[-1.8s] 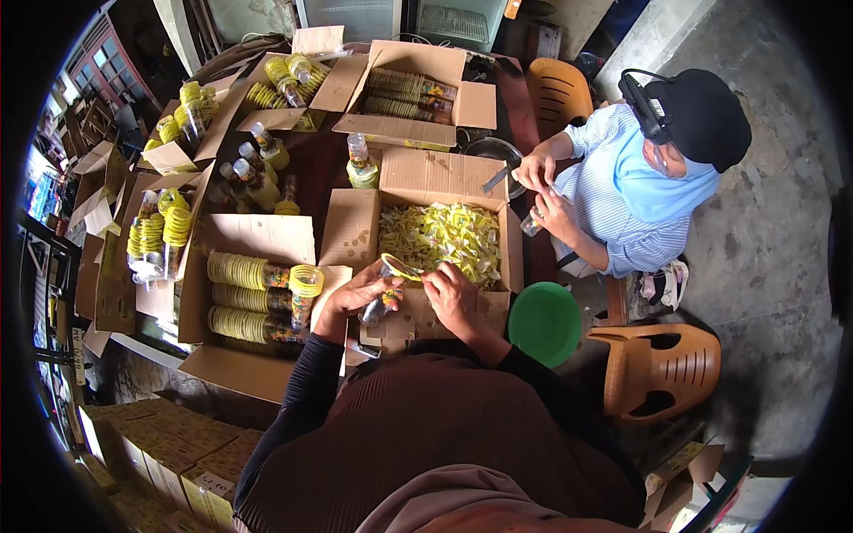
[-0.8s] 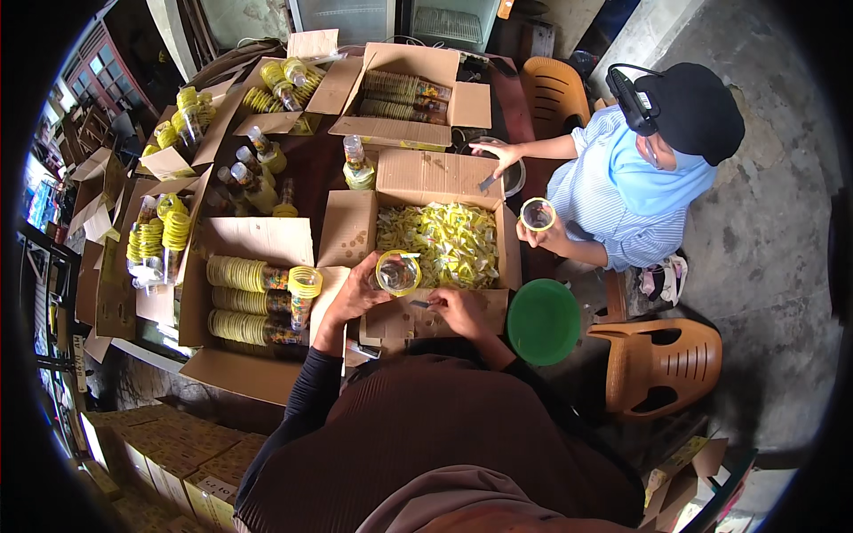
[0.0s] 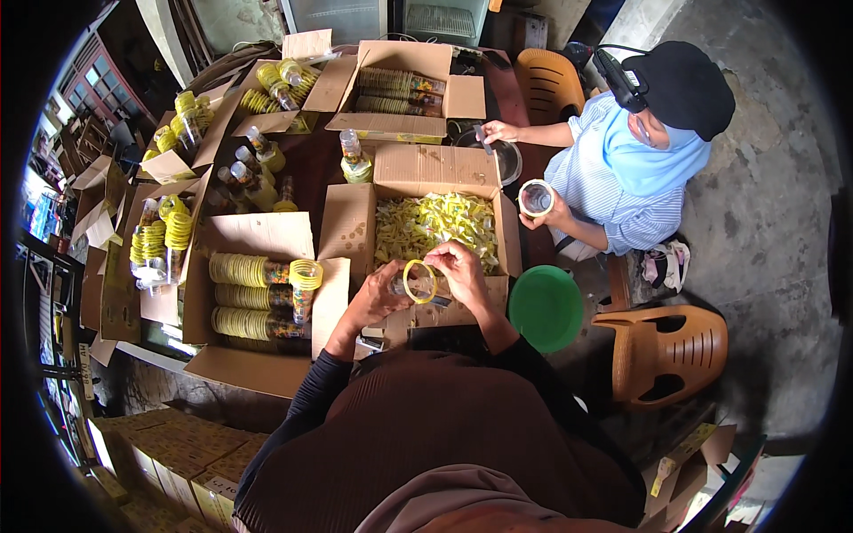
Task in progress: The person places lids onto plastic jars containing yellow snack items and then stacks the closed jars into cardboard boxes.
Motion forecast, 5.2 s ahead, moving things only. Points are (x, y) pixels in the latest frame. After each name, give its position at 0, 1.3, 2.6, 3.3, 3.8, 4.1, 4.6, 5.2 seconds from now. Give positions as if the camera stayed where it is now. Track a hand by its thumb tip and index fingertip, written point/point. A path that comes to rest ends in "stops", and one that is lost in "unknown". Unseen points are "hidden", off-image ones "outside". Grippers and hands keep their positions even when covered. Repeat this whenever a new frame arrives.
clear plastic cup with yellow rim: (414, 284) (411, 279) (372, 297) (396, 306) (399, 276) (404, 273) (406, 287) (396, 286)
small metal knife blade: (441, 301) (441, 301) (441, 301) (427, 271) (453, 291) (453, 291) (451, 280) (445, 269)
left hand: (413, 301)/(411, 264) (412, 289)/(402, 257) (397, 300)/(374, 272) (393, 296)/(377, 272) (412, 280)/(376, 256) (421, 281)/(382, 256) (417, 291)/(388, 273) (410, 286)/(387, 277)
right hand: (428, 255)/(431, 252) (425, 256)/(426, 257) (425, 280)/(429, 259) (430, 268)/(430, 261) (428, 264)/(428, 258) (430, 273)/(427, 265) (430, 274)/(432, 268) (437, 273)/(442, 255)

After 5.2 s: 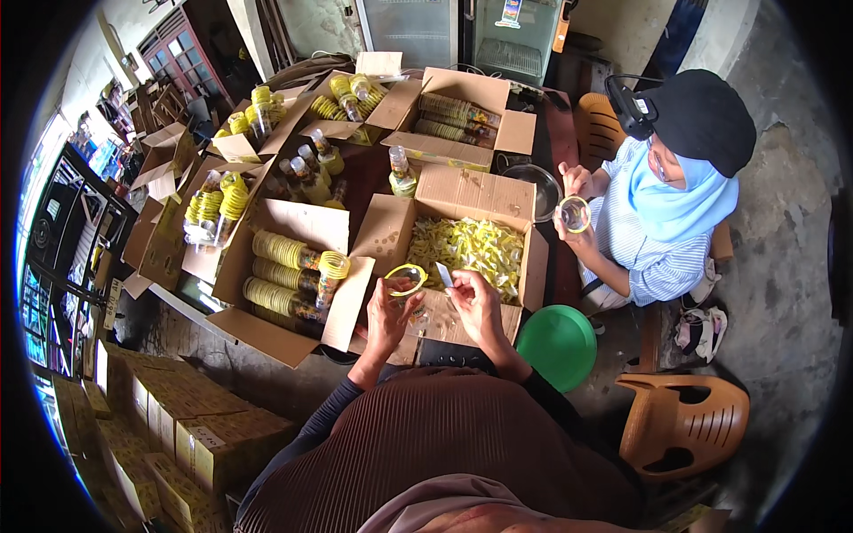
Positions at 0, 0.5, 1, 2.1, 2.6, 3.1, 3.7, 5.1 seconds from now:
clear plastic cup with yellow rim: (408, 289) (415, 288) (418, 287) (432, 310) (442, 313) (432, 287) (434, 286) (436, 281)
small metal knife blade: (445, 276) (445, 286) (445, 280) (447, 280) (451, 270) (452, 282) (473, 270) (454, 276)
left hand: (420, 292)/(402, 280) (426, 300)/(421, 289) (428, 295)/(423, 285) (410, 287)/(418, 284) (419, 288)/(428, 294) (437, 289)/(432, 283) (436, 291)/(439, 282) (438, 293)/(437, 289)
right hand: (449, 287)/(456, 271) (443, 297)/(447, 287) (444, 287)/(448, 279) (453, 288)/(455, 283) (461, 278)/(463, 273) (453, 289)/(457, 283) (465, 281)/(470, 277) (460, 291)/(464, 286)

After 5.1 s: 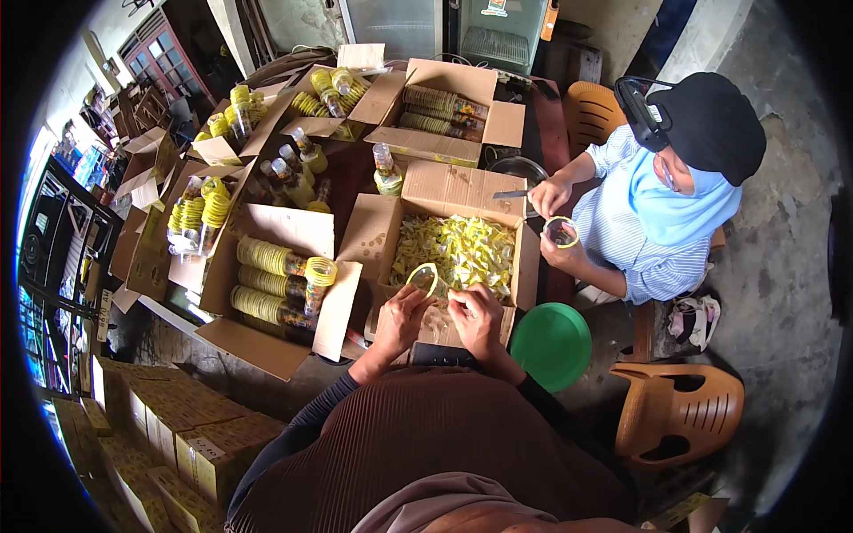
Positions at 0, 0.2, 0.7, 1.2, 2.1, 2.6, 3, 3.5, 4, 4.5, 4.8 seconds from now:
clear plastic cup with yellow rim: (426, 286) (427, 289) (428, 293) (433, 293) (434, 289) (431, 295) (434, 293) (434, 300) (427, 303) (434, 309) (417, 294)
small metal knife blade: (445, 288) (446, 289) (448, 289) (451, 289) (455, 289) (454, 291) (453, 292) (455, 298) (447, 303) (439, 302) (434, 301)
left hand: (429, 299)/(428, 295) (431, 301)/(428, 299) (435, 304)/(433, 298) (439, 310)/(437, 306) (436, 301)/(432, 296) (436, 303)/(432, 301) (437, 302)/(432, 301) (435, 315)/(435, 308) (427, 319)/(425, 308) (427, 325)/(430, 320) (411, 309)/(413, 301)

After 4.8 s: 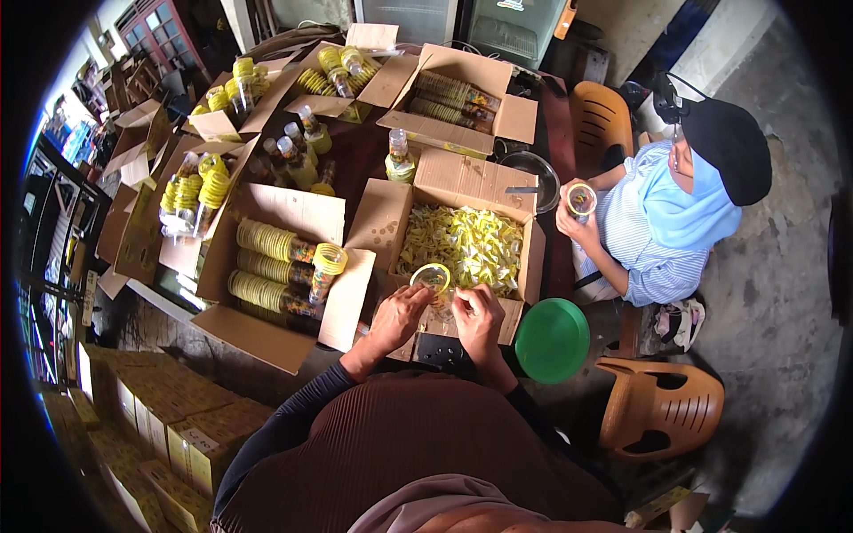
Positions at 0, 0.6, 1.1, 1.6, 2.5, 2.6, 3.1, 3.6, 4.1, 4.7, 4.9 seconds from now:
clear plastic cup with yellow rim: (433, 285) (442, 280) (457, 301) (452, 286) (425, 290) (424, 290) (435, 299) (422, 304) (436, 296) stops
left hand: (426, 300)/(429, 292) (433, 291)/(436, 280) (451, 306)/(455, 299) (451, 300)/(456, 290) (430, 303)/(414, 266) (427, 305)/(413, 271) (436, 316)/(423, 280) (429, 312)/(425, 280) (436, 313)/(432, 270) (448, 306)/(437, 280) (456, 309)/(440, 285)
right hand: (456, 295)/(460, 290) (462, 293)/(466, 287) (483, 293)/(488, 291) (477, 295)/(480, 291) (456, 294)/(464, 289) (456, 287)/(463, 283) (454, 298)/(451, 304) (467, 273)/(470, 255) (451, 286)/(454, 283) (454, 288)/(457, 283) (461, 285)/(460, 285)

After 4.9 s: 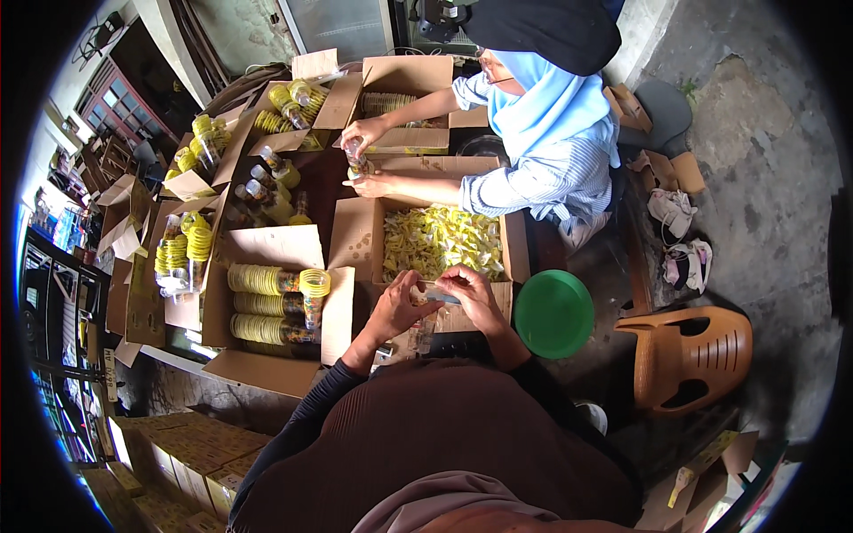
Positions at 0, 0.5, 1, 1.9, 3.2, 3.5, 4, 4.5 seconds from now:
clear plastic cup with yellow rim: (425, 294) (430, 294) (429, 293) (413, 286) (315, 270) (321, 282) hidden hidden
left hand: (440, 303)/(421, 284) (433, 294)/(418, 283) (431, 303)/(412, 268) (429, 298)/(396, 262) (330, 271)/(304, 253) (335, 291)/(307, 266) (333, 299)/(311, 272) (334, 305)/(317, 285)
right hand: (440, 279)/(440, 279) (441, 275)/(441, 275) (464, 262)/(468, 262) (545, 319)/(553, 307) (557, 321)/(563, 314) (559, 322)/(571, 306) (495, 276)/(508, 252) (334, 306)/(320, 272)

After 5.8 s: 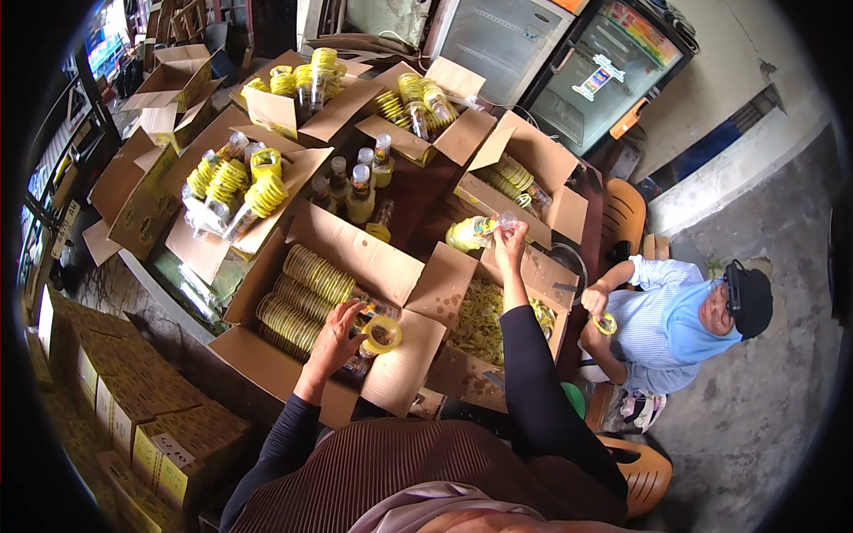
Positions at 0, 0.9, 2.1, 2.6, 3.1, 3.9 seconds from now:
stack of cups with ragged yellow seals: (480, 231) (514, 320) (532, 249) (469, 238) (468, 236) (456, 252)
left hand: (365, 336)/(363, 300) (478, 333)/(499, 292) (469, 311)/(465, 273) (430, 329)/(427, 305) (423, 332)/(421, 310) (444, 267)/(479, 235)
right hand: (494, 224)/(510, 217) (548, 341)/(557, 337) (549, 279)/(573, 278) (481, 265)/(492, 269) (481, 270)/(486, 267) (493, 283)/(489, 280)

